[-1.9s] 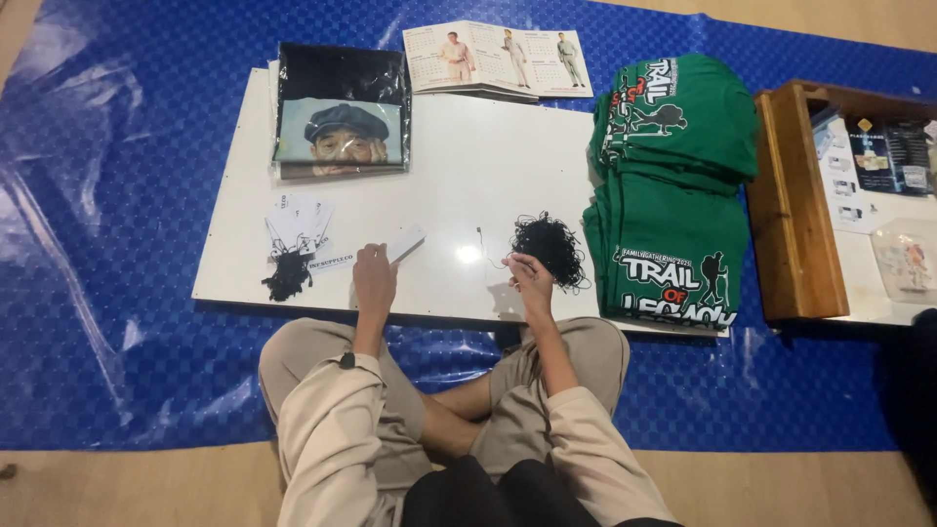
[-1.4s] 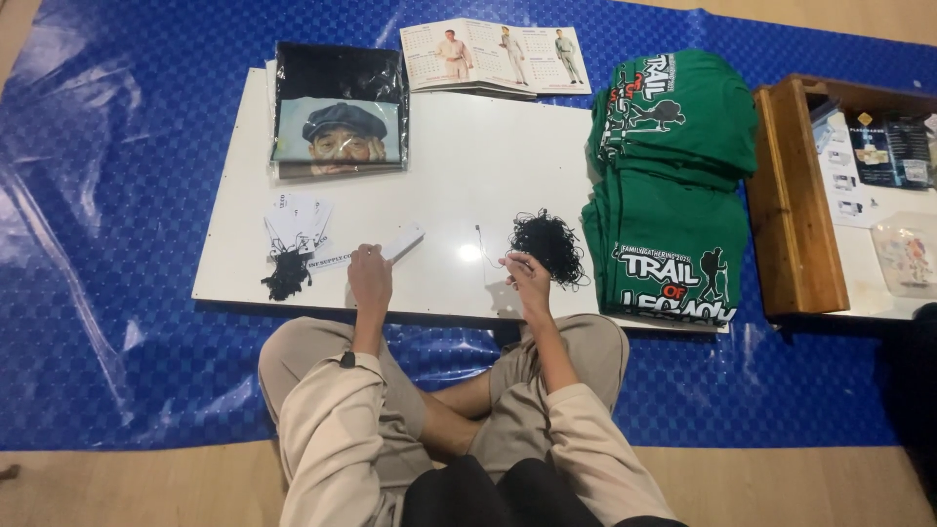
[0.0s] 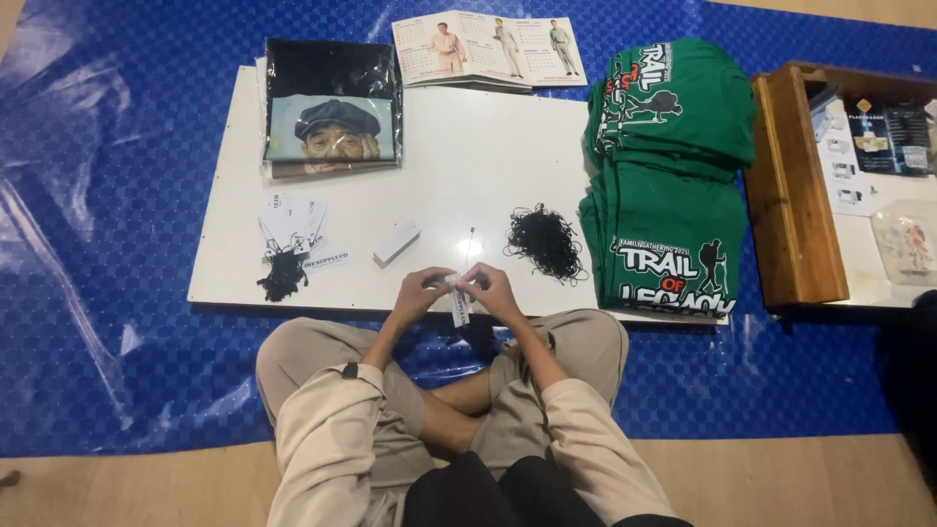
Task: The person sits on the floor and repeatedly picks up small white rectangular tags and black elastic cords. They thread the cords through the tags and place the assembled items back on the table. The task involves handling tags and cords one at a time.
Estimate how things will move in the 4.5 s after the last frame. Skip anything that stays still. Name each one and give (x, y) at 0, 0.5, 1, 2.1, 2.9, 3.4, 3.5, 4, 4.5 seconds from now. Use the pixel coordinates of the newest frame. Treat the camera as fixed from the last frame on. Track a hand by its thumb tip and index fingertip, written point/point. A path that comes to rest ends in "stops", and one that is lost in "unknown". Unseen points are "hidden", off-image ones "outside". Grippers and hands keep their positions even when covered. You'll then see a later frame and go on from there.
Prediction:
white rectangular tag: (460, 306) (455, 296) (455, 298) (457, 293) (453, 273) (466, 267) (468, 276) (463, 277) (442, 288)
black elastic cord: (468, 259) (465, 260) (466, 261) (465, 261) (443, 262) (449, 256) (450, 256) (447, 274) (455, 269)
left hand: (457, 284)/(454, 269) (447, 277)/(444, 270) (451, 277)/(450, 273) (451, 278)/(449, 273) (420, 257)/(418, 256) (399, 247)/(402, 250) (399, 245)/(403, 248) (413, 255)/(417, 254) (438, 261)/(437, 257)
right hand: (453, 283)/(462, 281) (453, 275)/(454, 273) (451, 277)/(454, 275) (455, 278)/(453, 274) (472, 272)/(469, 266) (488, 264)/(487, 259) (489, 262)/(488, 256) (483, 268)/(479, 262) (473, 278)/(470, 265)

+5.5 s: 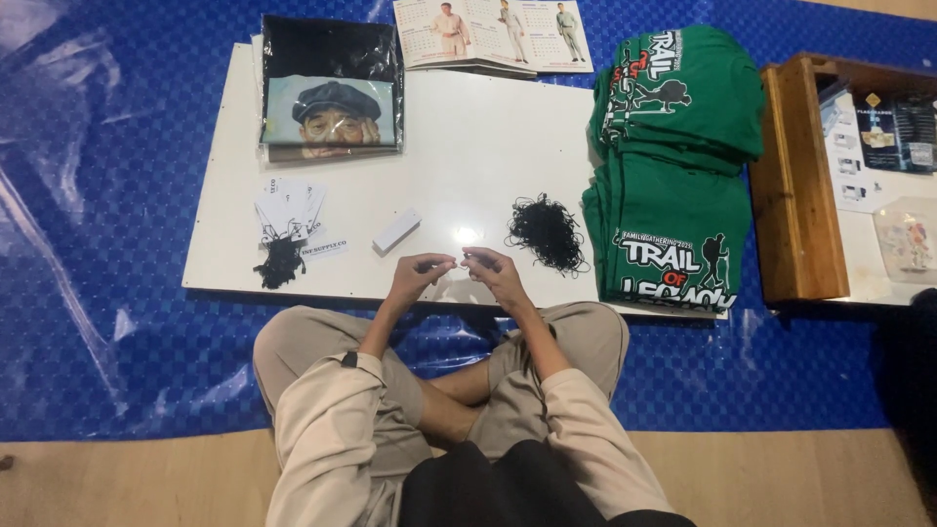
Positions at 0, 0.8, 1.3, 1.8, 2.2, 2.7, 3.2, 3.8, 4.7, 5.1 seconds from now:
white rectangular tag: (444, 281) (440, 284) (437, 286) (451, 285) (451, 285) (451, 285) (451, 285) (453, 284) (422, 267) (290, 180)
black elastic cord: (458, 263) (458, 266) (456, 267) (456, 269) (457, 270) (457, 270) (457, 271) (457, 270) (397, 237) (292, 219)
left hand: (455, 263)/(452, 257) (458, 267)/(455, 259) (455, 262)/(451, 254) (457, 268)/(451, 258) (459, 268)/(451, 260) (458, 269)/(451, 261) (459, 269)/(451, 261) (458, 273)/(454, 266) (391, 222)/(388, 218) (302, 232)/(293, 226)
right hand: (466, 263)/(463, 247) (464, 262)/(461, 257) (461, 268)/(461, 265) (461, 267)/(461, 266) (462, 268)/(462, 267) (462, 267)/(461, 267) (461, 268)/(461, 267) (458, 269)/(458, 266) (442, 310)/(445, 306) (445, 308)/(446, 305)

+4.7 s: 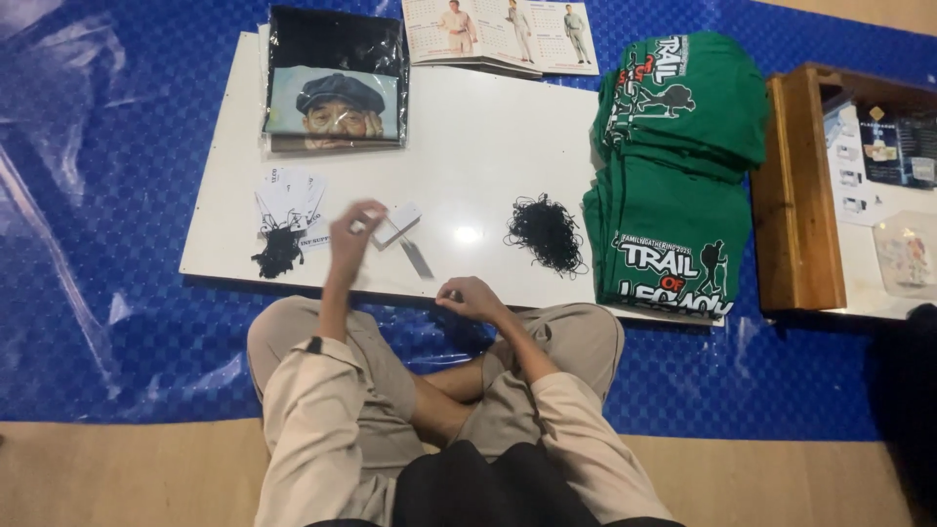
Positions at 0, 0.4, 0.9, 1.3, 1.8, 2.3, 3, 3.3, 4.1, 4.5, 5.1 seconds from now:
white rectangular tag: (416, 259) (288, 168) (287, 188) stops
black elastic cord: (392, 228) (289, 208) (290, 229) hidden hidden hidden hidden hidden hidden hidden hidden
black elastic cord: hidden hidden hidden hidden hidden hidden (490, 252) (471, 257) (452, 233) (472, 241) (470, 241)
left hand: (387, 213)/(384, 210) (298, 221)/(290, 215) (287, 257)/(289, 251) (340, 234)/(343, 226) (396, 249)/(382, 224) (406, 252)/(391, 229) (423, 249)/(426, 235) (454, 268)/(460, 262) (408, 219)/(405, 217) (405, 240)/(393, 226) (401, 237)/(389, 225)
right hand: (435, 304)/(439, 301) (439, 303)/(440, 300) (454, 294)/(451, 290) (513, 248)/(514, 243) (519, 240)/(524, 226) (517, 238)/(517, 231) (489, 245)/(485, 246) (457, 264)/(456, 262) (489, 249)/(489, 248) (483, 266)/(482, 261) (482, 267)/(480, 264)

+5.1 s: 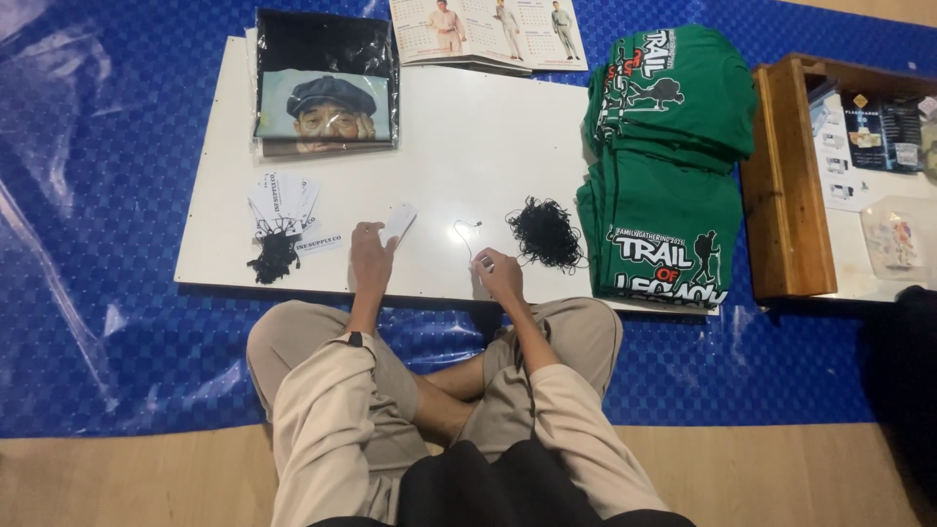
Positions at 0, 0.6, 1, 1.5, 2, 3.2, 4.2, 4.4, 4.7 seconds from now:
white rectangular tag: (398, 224) (400, 215) (433, 259) (432, 265) (441, 267) (450, 279) (435, 270) stops
left hand: (394, 238)/(382, 227) (397, 237)/(389, 221) (435, 272)/(433, 241) (434, 263)/(438, 242) (448, 264)/(447, 249) (451, 275)/(456, 266) (436, 265)/(440, 256) (429, 258)/(430, 247) (431, 258)/(430, 246)
right hand: (476, 265)/(474, 262) (473, 259)/(469, 255) (459, 263)/(457, 258) (453, 269)/(450, 260) (449, 267)/(453, 269) (451, 272)/(456, 272) (457, 268)/(459, 267) (452, 275)/(449, 268) (447, 281)/(446, 276)

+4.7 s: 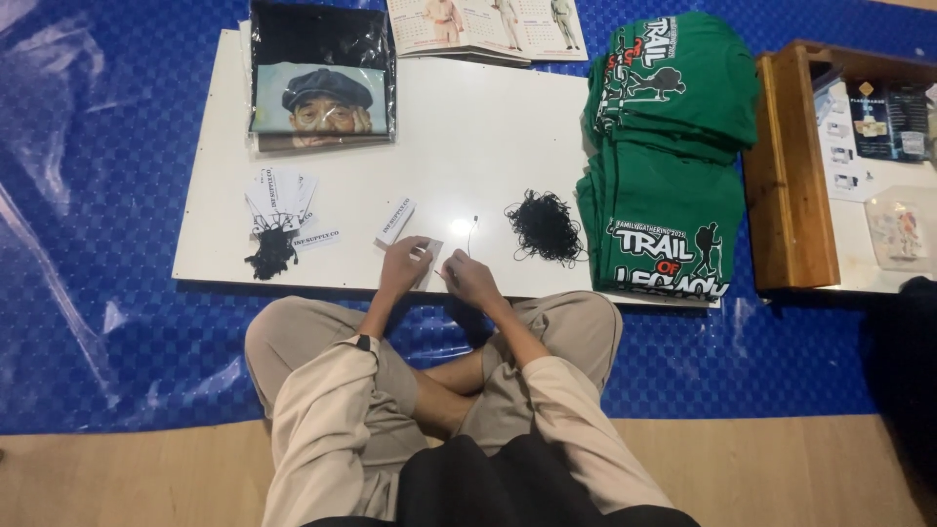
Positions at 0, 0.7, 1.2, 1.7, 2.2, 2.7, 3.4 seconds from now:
white rectangular tag: (429, 261) (438, 280) stops
left hand: (430, 253)/(430, 241) (440, 261)/(438, 249) (443, 263)/(441, 250) (441, 260)/(439, 249) (442, 261)/(442, 249) (442, 261)/(441, 249) (449, 261)/(450, 246)
right hand: (447, 275)/(446, 271) (452, 254)/(454, 249) stops

